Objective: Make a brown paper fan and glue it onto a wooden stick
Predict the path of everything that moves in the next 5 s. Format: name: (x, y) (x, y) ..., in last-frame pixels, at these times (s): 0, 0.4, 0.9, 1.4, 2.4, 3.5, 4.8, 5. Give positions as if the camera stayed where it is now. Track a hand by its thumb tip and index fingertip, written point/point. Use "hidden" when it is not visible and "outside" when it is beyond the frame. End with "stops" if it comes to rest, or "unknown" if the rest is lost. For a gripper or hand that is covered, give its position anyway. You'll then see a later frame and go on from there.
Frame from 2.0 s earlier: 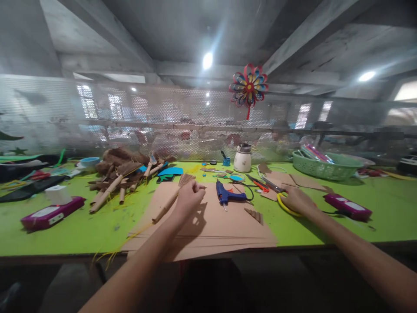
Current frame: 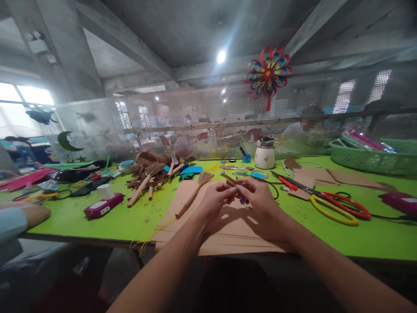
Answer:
brown corrugated paper fan piece: (231, 181) (229, 184) (225, 183) (230, 186) (228, 188) (225, 187) (228, 191) (228, 193)
left hand: (237, 190)/(238, 191) (235, 189)/(238, 190) (230, 187)/(228, 186) (229, 186)/(234, 185) (231, 188)/(233, 188) (230, 190)/(230, 187) stops
right hand: (237, 186)/(233, 185) (237, 187)/(233, 192) (239, 186)/(241, 189) (236, 191)/(234, 193) (236, 193)/(229, 192) (237, 193)/(232, 195) stops

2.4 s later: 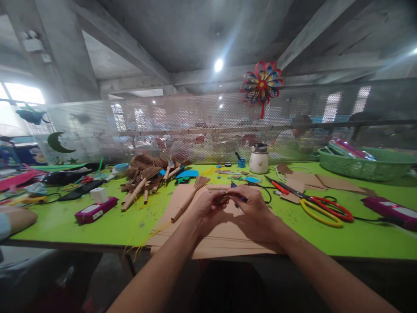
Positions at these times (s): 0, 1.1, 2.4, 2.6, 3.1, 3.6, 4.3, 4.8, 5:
left hand: (227, 192)/(229, 192) (226, 194)/(227, 191) (225, 192)/(227, 190) (225, 192)/(226, 191) (227, 192)/(228, 192) (221, 186)/(223, 184) (232, 200)/(236, 202) (230, 204)/(236, 203) (231, 207)/(235, 205)
right hand: (233, 197)/(226, 195) (233, 197)/(229, 198) (233, 196)/(231, 197) (234, 195)/(231, 198) (233, 193)/(233, 192) (234, 192)/(233, 194) (234, 195)/(232, 198) (237, 209)/(236, 205) (237, 203)/(239, 207)

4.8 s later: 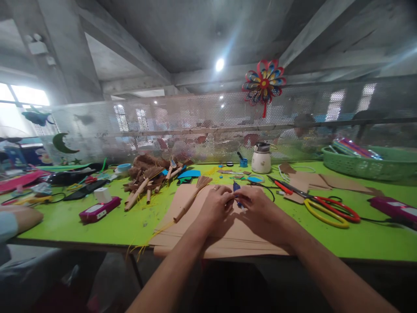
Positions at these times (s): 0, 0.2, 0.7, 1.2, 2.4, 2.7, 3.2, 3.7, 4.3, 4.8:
brown corrugated paper fan piece: (233, 196) (234, 197) (235, 194) (226, 183) (232, 194) (233, 194) (234, 193) (229, 184) (225, 182) (224, 192)
left hand: (233, 204)/(239, 203) (234, 207)/(238, 205) (233, 200)/(240, 193) (214, 194)/(214, 173) (230, 198)/(230, 201) (232, 198)/(232, 202) (235, 199)/(235, 192) (238, 189)/(242, 187) (233, 187)/(234, 188) (203, 175)/(203, 176)
right hand: (240, 209)/(239, 205) (240, 203)/(242, 207) (240, 195)/(240, 201) (241, 192)/(235, 193) (238, 196)/(237, 202) (236, 195)/(237, 201) (240, 193)/(240, 197) (238, 189)/(237, 191) (234, 193)/(236, 200) (234, 202)/(237, 208)

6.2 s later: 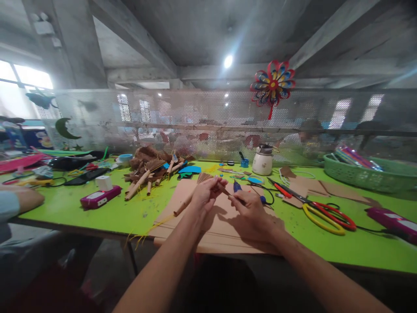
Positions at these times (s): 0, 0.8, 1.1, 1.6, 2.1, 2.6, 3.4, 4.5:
brown corrugated paper fan piece: (224, 190) (223, 186) (224, 189) (229, 182) (233, 193) (233, 194) (232, 197) hidden
left hand: (214, 177)/(216, 179) (231, 189)/(230, 187) (236, 192)/(234, 188) (228, 189)/(229, 172) (235, 194)/(237, 195) (237, 195)/(237, 199) (231, 193)/(232, 196) (221, 195)/(221, 205)
right hand: (232, 200)/(235, 209) (237, 201)/(231, 198) (238, 193)/(239, 201) (238, 193)/(238, 200) (239, 192)/(238, 198) (238, 193)/(236, 198) (231, 197)/(226, 195) (261, 185)/(255, 183)

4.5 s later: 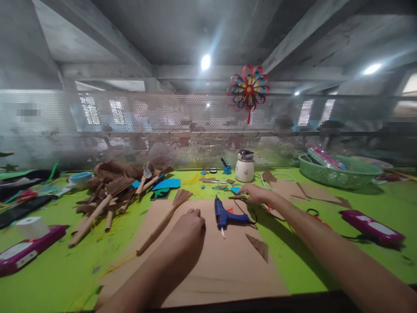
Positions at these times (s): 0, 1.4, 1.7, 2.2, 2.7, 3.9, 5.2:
brown corrugated paper fan piece: hidden (221, 205) (229, 208) (234, 224) stops
left hand: (203, 225)/(203, 236) (213, 204)/(217, 200) (219, 210)/(222, 205) (228, 221)/(230, 224) (227, 221)/(231, 218) (229, 222)/(229, 232) (227, 232)/(234, 225)
right hand: (246, 199)/(240, 197) (231, 205)/(230, 206) (238, 203)/(232, 198) (231, 214)/(226, 206) (228, 220)/(224, 210) (230, 215)/(228, 209) (233, 217)/(234, 220)

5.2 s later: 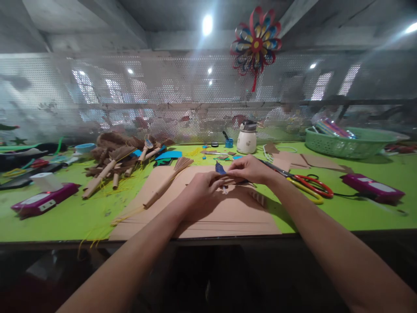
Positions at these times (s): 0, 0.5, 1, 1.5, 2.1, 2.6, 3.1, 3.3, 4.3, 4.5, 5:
brown corrugated paper fan piece: (229, 181) (226, 178) (227, 179) (224, 176) (222, 173) (221, 172) (219, 174) (219, 172) (216, 170) (217, 171) (217, 175)
left hand: (221, 187)/(229, 181) (214, 183)/(216, 188) (216, 181)/(221, 185) (217, 180)/(216, 187) (218, 174)/(221, 184) (221, 181)/(222, 184) (218, 174)/(225, 171) (220, 180)/(224, 169) (221, 184)/(221, 172) (221, 189)/(222, 174) (217, 190)/(221, 179)
right hand: (228, 175)/(229, 178) (229, 175)/(223, 170) (229, 175)/(227, 178) (230, 169)/(225, 168) (232, 174)/(225, 167) (226, 171)/(226, 168) (225, 171)/(225, 167) (223, 169)/(224, 165) (222, 172)/(219, 161) (224, 172)/(221, 167) (221, 175)/(219, 172)

